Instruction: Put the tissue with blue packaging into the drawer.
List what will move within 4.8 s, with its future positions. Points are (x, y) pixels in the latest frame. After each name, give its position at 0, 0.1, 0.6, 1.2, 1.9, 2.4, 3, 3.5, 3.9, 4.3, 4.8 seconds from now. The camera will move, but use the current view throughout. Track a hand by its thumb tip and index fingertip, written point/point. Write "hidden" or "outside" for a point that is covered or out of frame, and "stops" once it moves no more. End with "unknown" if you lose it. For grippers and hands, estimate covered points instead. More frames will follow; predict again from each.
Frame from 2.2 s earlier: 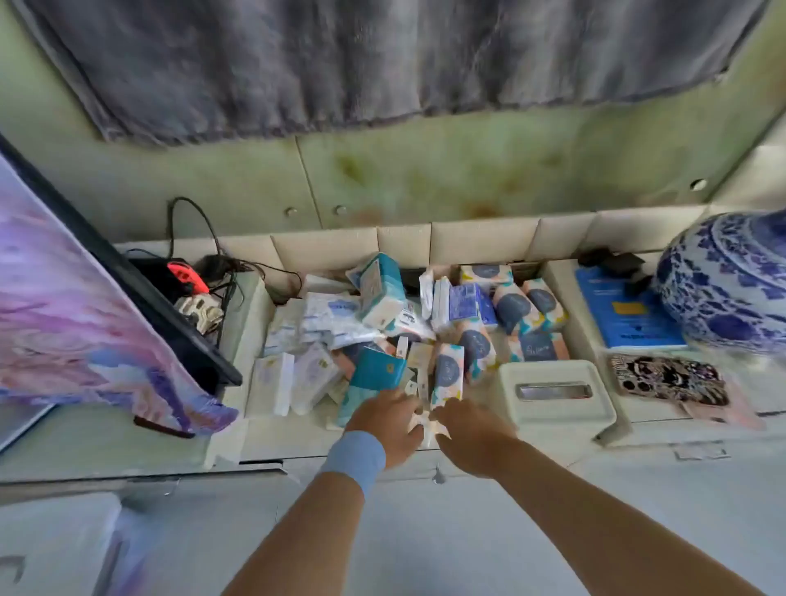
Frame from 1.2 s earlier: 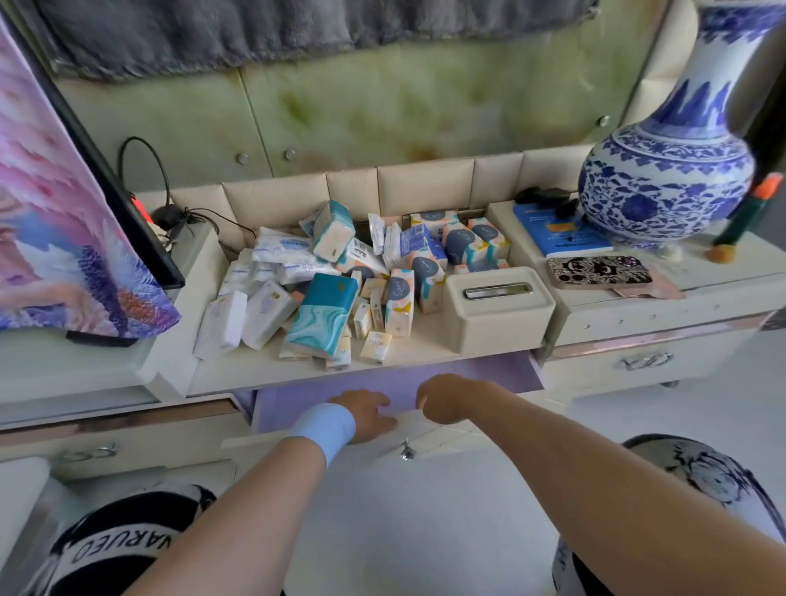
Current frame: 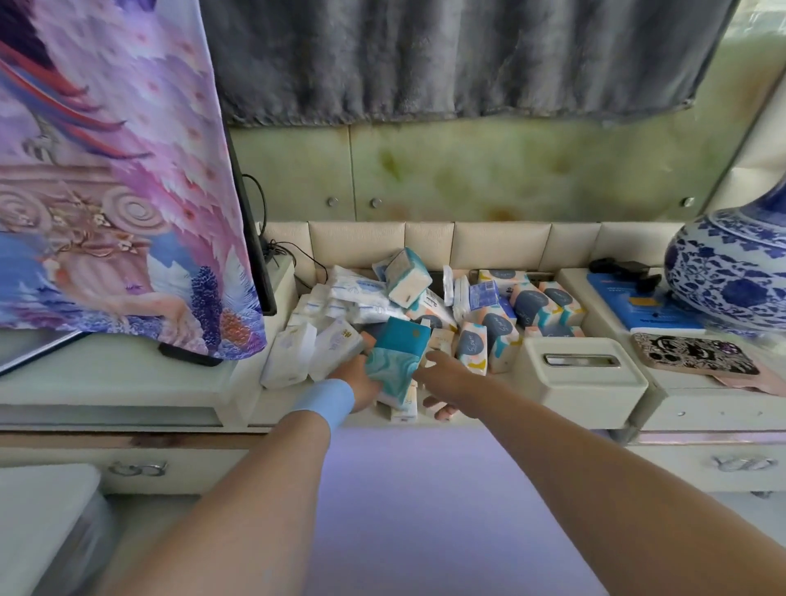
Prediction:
teal-blue tissue pack: (397, 359) (398, 358) (389, 350) (369, 479) (340, 501) (330, 497) (330, 485) (330, 485) (330, 485) (330, 485) (326, 507)
teal-blue tissue pack: (408, 276) (408, 276) (408, 276) (408, 276) (408, 276) (408, 276) (408, 276) (410, 280) (397, 270) (394, 318) (395, 499)
left hand: (379, 384)/(377, 357) (382, 383)/(374, 359) (388, 365)/(361, 348) (349, 504)/(366, 457) (344, 523)/(343, 469) (330, 488)/(334, 459) (394, 312)/(391, 288) (404, 268)/(394, 263) (399, 266)/(389, 274) (382, 338)/(382, 299) (339, 485)/(350, 471)
right hand: (417, 374)/(423, 361) (406, 374)/(413, 361) (399, 387)/(425, 343) (397, 508)/(394, 450) (362, 502)/(358, 491) (367, 481)/(358, 465) (424, 315)/(422, 302) (428, 277)/(419, 284) (411, 291)/(412, 275) (392, 311)/(403, 315) (376, 510)/(393, 479)

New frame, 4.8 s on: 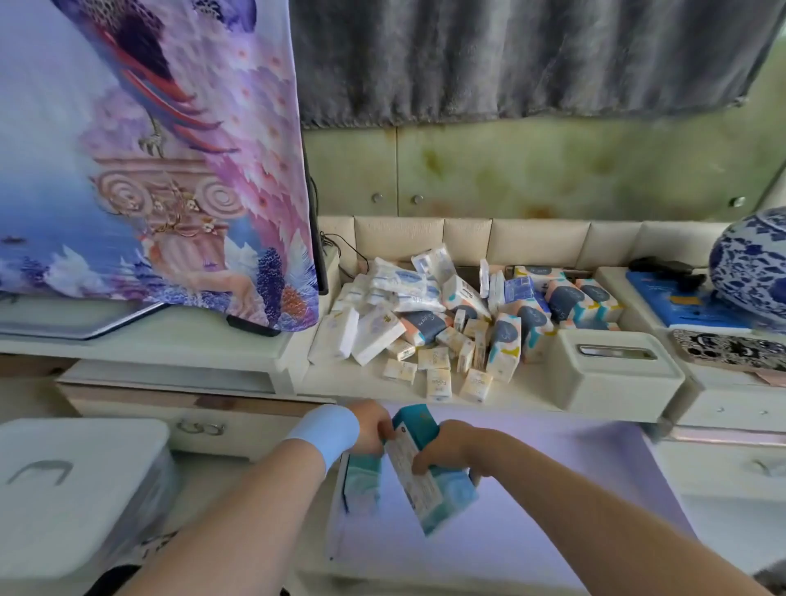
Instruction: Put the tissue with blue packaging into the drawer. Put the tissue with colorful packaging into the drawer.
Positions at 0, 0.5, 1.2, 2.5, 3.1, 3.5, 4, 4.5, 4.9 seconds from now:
teal-blue tissue pack: (364, 477) (370, 459) (370, 448) (381, 449) stops
teal-blue tissue pack: (430, 467) (403, 464) (397, 443) hidden hidden (411, 439) stops
colorful S-pure tissue pack: (504, 345) (504, 345) (504, 345) (508, 345) (498, 320) (471, 374) (466, 511) (468, 505) (467, 516)
colorful S-pure tissue pack: (533, 326) (533, 326) (533, 326) (530, 327) (524, 293) (506, 346) (524, 507) (536, 561) (533, 510)
left hand: (380, 448)/(390, 440) (356, 496)/(378, 437) (359, 470)/(377, 436) (524, 349)/(506, 337) (492, 328)/(496, 312) (455, 386)/(473, 365) (446, 506)/(464, 488) (460, 514)/(470, 474) (482, 527)/(476, 485)
right hand: (414, 472)/(429, 451) (398, 475)/(420, 452) (399, 489)/(417, 424) (533, 311)/(542, 303) (538, 289)/(547, 274) (514, 353)/(513, 327) (544, 517)/(536, 486) (559, 565)/(552, 542) (552, 516)/(540, 487)

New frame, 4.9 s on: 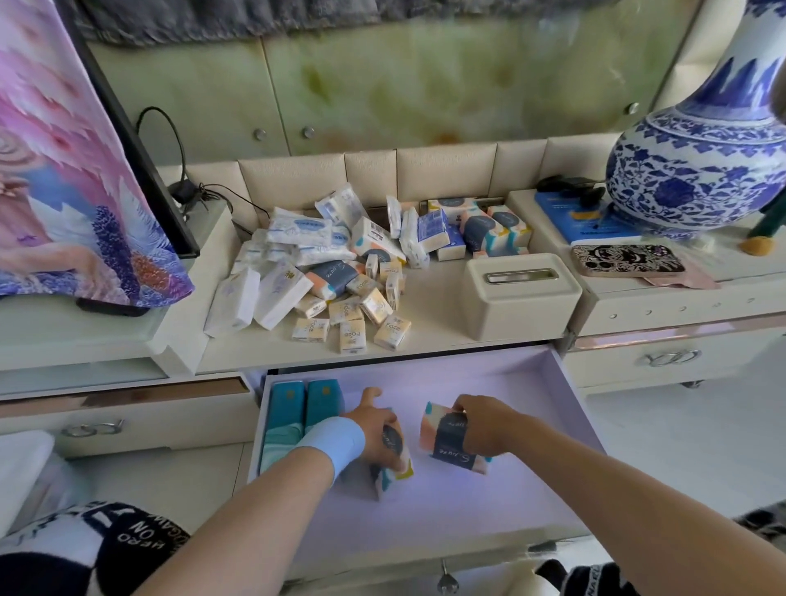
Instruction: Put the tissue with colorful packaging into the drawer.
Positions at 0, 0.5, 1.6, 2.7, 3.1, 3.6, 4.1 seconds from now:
colorful S-pure tissue pack: (391, 457) (390, 420) (372, 391) (375, 384) stops
colorful S-pure tissue pack: (454, 437) (453, 415) (429, 382) stops
colorful S-pure tissue pack: (483, 232) (483, 232) (483, 232) (483, 232) (475, 228) (459, 203) (416, 248)
left hand: (401, 466)/(396, 427) (377, 427)/(372, 401) (345, 416)/(357, 390) (424, 245)/(428, 242) (442, 241)/(442, 224) (440, 224)/(444, 185) (407, 250)/(414, 224)
right hand: (467, 441)/(457, 416) (471, 423)/(455, 394) (435, 392)/(455, 374) (490, 243)/(491, 240) (481, 235)/(493, 215) (462, 217)/(480, 197) (490, 233)/(496, 215)

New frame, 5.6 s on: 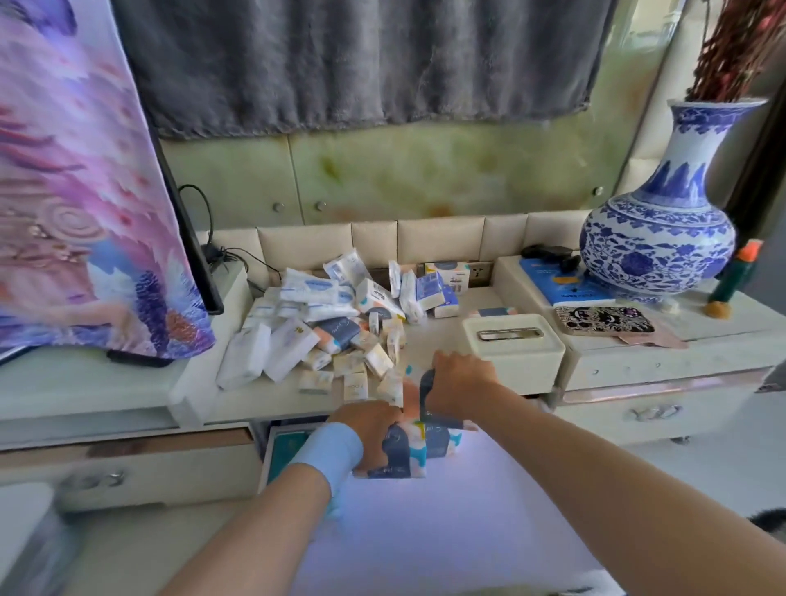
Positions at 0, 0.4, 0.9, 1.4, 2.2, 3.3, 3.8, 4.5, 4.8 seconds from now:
colorful S-pure tissue pack: (393, 451) (382, 490) (381, 480) (376, 469) stops
colorful S-pure tissue pack: (430, 396) (442, 472) (440, 476) (433, 464) (433, 457) stops
colorful S-pure tissue pack: (494, 312) (494, 312) (494, 312) (494, 312) (494, 312) (474, 301) (422, 287) (384, 300) (395, 289)
left hand: (380, 449)/(388, 434) (370, 495)/(384, 469) (365, 490)/(385, 435) (371, 477)/(380, 431) (418, 361)/(413, 344) (461, 295)/(451, 283) (409, 285)/(415, 258) (386, 297)/(382, 285) (402, 287)/(399, 263)
right hand: (427, 386)/(441, 369) (451, 476)/(445, 442) (463, 480)/(458, 422) (445, 467)/(463, 429) (461, 343)/(456, 338) (491, 285)/(483, 283) (440, 298)/(433, 277) (447, 290)/(447, 263) (447, 290)/(441, 263)

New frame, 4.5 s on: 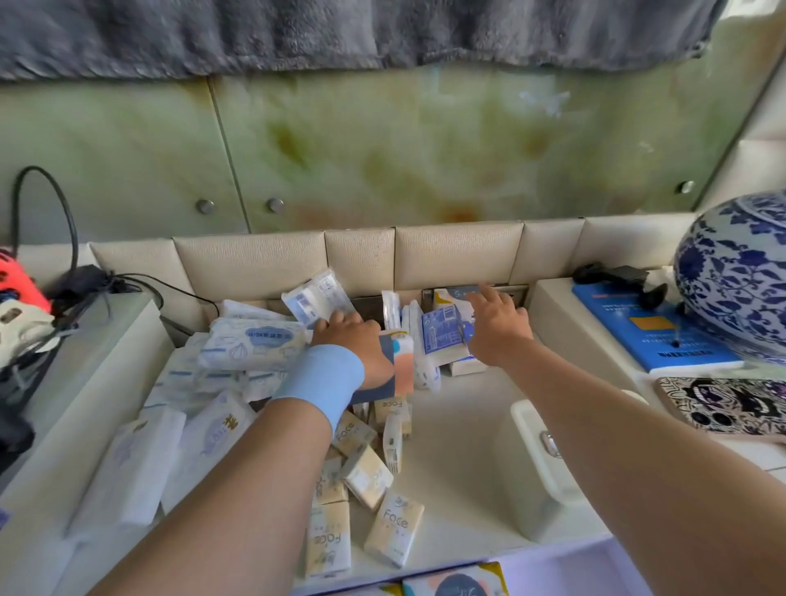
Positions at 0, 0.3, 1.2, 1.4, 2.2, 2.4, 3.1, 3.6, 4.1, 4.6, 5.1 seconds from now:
colorful S-pure tissue pack: (378, 366) (396, 351) (337, 386) (349, 486) outside outside outside outside stops
colorful S-pure tissue pack: (458, 302) (450, 301) (457, 342) (458, 422) outside outside outside outside outside stops
colorful S-pure tissue pack: (366, 352) (366, 352) (366, 352) (366, 352) (366, 352) (366, 352) (366, 352) (366, 352) (366, 352) (356, 347) (350, 344)
left hand: (382, 359)/(375, 333) (408, 343)/(403, 300) (322, 413)/(308, 349) (311, 530)/(309, 452) outside outside outside outside outside/(341, 538) (304, 429)/(285, 428) (317, 434)/(286, 391)
right hand: (474, 336)/(472, 293) (470, 330)/(460, 289) (480, 327)/(448, 316) (482, 409)/(447, 407) outside outside outside outside (428, 576)/(411, 523) (366, 386)/(358, 352) (341, 371)/(346, 315)

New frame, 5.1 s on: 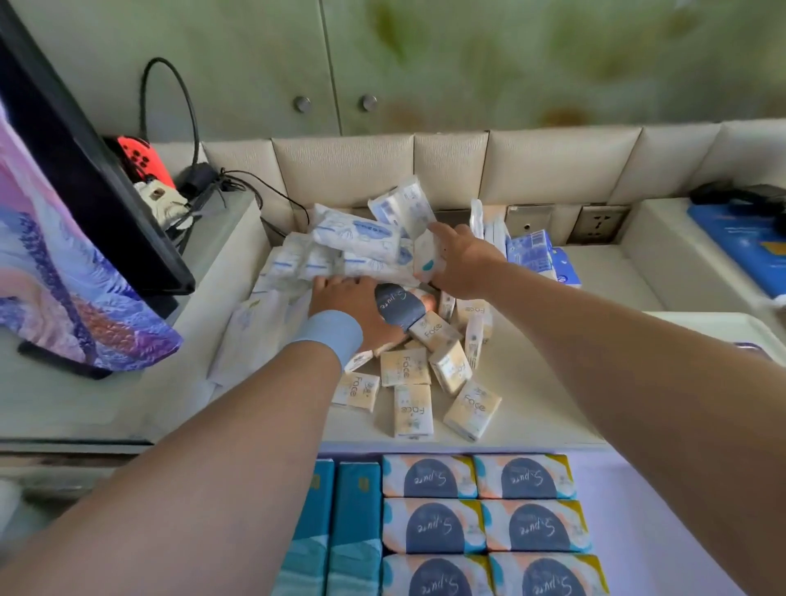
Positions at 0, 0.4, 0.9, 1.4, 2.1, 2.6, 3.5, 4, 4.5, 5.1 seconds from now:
colorful S-pure tissue pack: (393, 307) (383, 270) (366, 294) (351, 283) (414, 474) (431, 540) (572, 561) (583, 550) (677, 559) (619, 526)
colorful S-pure tissue pack: (430, 256) (434, 254) (422, 261) (423, 221) (532, 456) (527, 515) (620, 507) (624, 490) (629, 486) (629, 486)
left hand: (403, 326)/(374, 288) (367, 264)/(358, 255) (363, 328)/(348, 264) (362, 329)/(330, 263) (383, 512)/(400, 425) (393, 579)/(419, 487) (557, 583)/(576, 530) (578, 588)/(586, 535) (603, 588)/(598, 493) (541, 582)/(558, 498)
right hand: (426, 274)/(433, 221) (431, 281)/(444, 231) (411, 276)/(427, 231) (414, 246)/(433, 184) (550, 512)/(518, 446) (570, 575)/(537, 495) (680, 550)/(657, 488) (698, 530)/(651, 494) outside/(707, 537) (667, 566)/(653, 488)

